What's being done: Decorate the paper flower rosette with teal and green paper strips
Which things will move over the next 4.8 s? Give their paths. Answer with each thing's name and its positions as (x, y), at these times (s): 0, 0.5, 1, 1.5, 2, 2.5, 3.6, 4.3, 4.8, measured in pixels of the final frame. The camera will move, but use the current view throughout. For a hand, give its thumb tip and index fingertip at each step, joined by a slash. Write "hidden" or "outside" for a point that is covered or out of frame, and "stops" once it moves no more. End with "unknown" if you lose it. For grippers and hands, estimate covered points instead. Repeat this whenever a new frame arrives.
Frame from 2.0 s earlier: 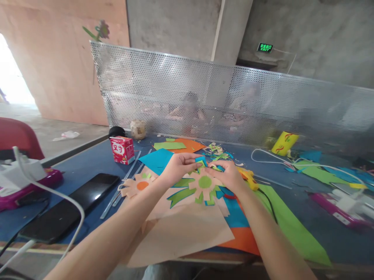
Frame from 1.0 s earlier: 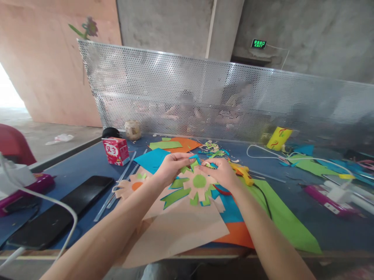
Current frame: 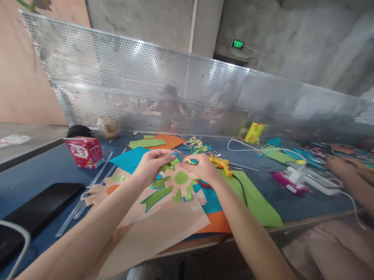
green, teal and peach paper rosette: (181, 178) (181, 178) (181, 178) (180, 178) (180, 178) (180, 178) (175, 162) (174, 169) (174, 165)
left hand: (176, 156)/(174, 153) (177, 157)/(174, 154) (176, 156)/(175, 152) (176, 153)/(176, 151) (175, 150)/(174, 151) (175, 152)/(176, 146) (160, 152)/(156, 147) (168, 153)/(167, 150) (162, 148)/(164, 151)
right hand: (180, 164)/(182, 167) (179, 164)/(182, 168) (180, 164)/(182, 169) (180, 164)/(183, 168) (180, 164)/(182, 167) (181, 163)/(183, 165) (183, 161)/(185, 153) (181, 164)/(181, 157) (182, 165)/(182, 157)

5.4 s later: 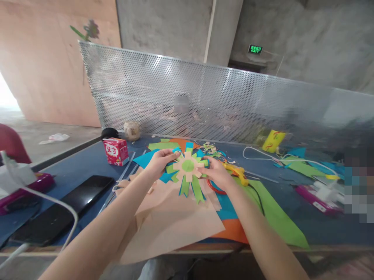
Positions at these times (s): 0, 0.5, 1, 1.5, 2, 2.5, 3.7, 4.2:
green, teal and peach paper rosette: (188, 166) (187, 164) (194, 157) (194, 157) (194, 156) (195, 155) (193, 155) (192, 157)
left hand: (181, 154)/(180, 155) (174, 149)/(176, 154) (179, 160)/(176, 158) (183, 161)/(178, 156) (179, 158)/(175, 158) (173, 149)/(175, 154) (187, 164)/(182, 159) (183, 161)/(179, 156)
right hand: (197, 169)/(198, 160) (195, 169)/(197, 164) (201, 163)/(204, 157) (201, 162)/(204, 158) (202, 162)/(204, 158) (203, 160)/(206, 158) (202, 162)/(204, 157) (201, 164)/(201, 158)

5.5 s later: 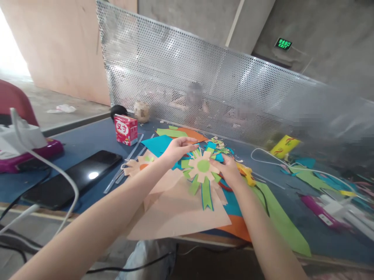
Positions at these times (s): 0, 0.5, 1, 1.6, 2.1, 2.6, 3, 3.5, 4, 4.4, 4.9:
green, teal and peach paper rosette: (203, 166) (232, 150) (243, 147) (239, 145) (240, 143) (244, 145) (235, 148) (216, 153) (207, 145) (211, 148) (221, 145)
teal paper strip: hidden hidden hidden hidden (179, 162) (186, 168) (189, 144) (204, 193) (204, 169) (203, 165) (191, 148)
left hand: (200, 145)/(198, 142) (172, 161)/(179, 154) (176, 154)/(181, 151) (181, 162)/(185, 159) (177, 165)/(188, 159) (182, 165)/(191, 167) (192, 146)/(192, 146) (202, 177)/(203, 172) (203, 158)/(205, 155) (202, 157)/(203, 154) (190, 143)/(186, 141)
right hand: (209, 160)/(208, 158) (239, 148)/(238, 147) (249, 147)/(248, 148) (247, 148)/(246, 148) (245, 150)/(248, 150) (247, 149)/(251, 149) (241, 150)/(240, 146) (227, 150)/(226, 147) (229, 155)/(220, 148) (217, 154)/(214, 151) (229, 151)/(225, 148)

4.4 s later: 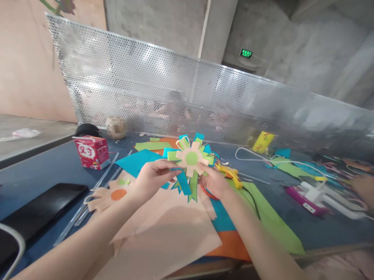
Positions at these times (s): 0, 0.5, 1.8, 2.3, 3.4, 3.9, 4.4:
green, teal and peach paper rosette: (191, 159) (201, 154) (197, 157) (195, 157) (191, 161) (190, 164) (190, 167)
teal paper strip: (183, 181) (168, 163) (175, 172) (173, 181) (161, 165) stops
left hand: (181, 172)/(182, 168) (166, 158)/(162, 156) (177, 173)/(170, 171) (181, 170)/(171, 172) (176, 167)/(165, 162) (176, 172)/(167, 161) (177, 172)/(165, 162)
right hand: (198, 164)/(196, 161) (210, 158)/(206, 156) (199, 165)/(201, 155) (198, 164)/(200, 158) (196, 168)/(195, 159) (196, 169)/(196, 170) (196, 173)/(193, 164)

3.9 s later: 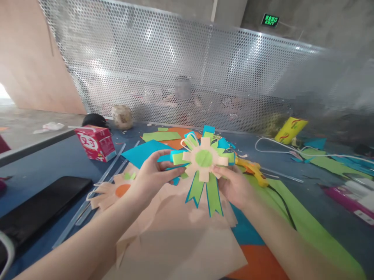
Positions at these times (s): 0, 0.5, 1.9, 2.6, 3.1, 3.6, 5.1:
green, teal and peach paper rosette: (204, 159) (204, 161) (213, 154) (210, 156) stops
teal paper strip: (166, 159) (167, 160) (176, 177) hidden hidden hidden hidden
left hand: (187, 168)/(175, 154) (188, 168)/(173, 155) (178, 162)/(170, 163) (185, 165)/(187, 167) (189, 169)/(190, 167) (190, 167)/(190, 166) (188, 166)/(186, 166)
right hand: (212, 165)/(213, 166) (213, 170)/(208, 158) (216, 162)/(219, 151) (213, 164)/(212, 154) (213, 163)/(213, 152) (214, 163)/(214, 153) (212, 163)/(211, 158)

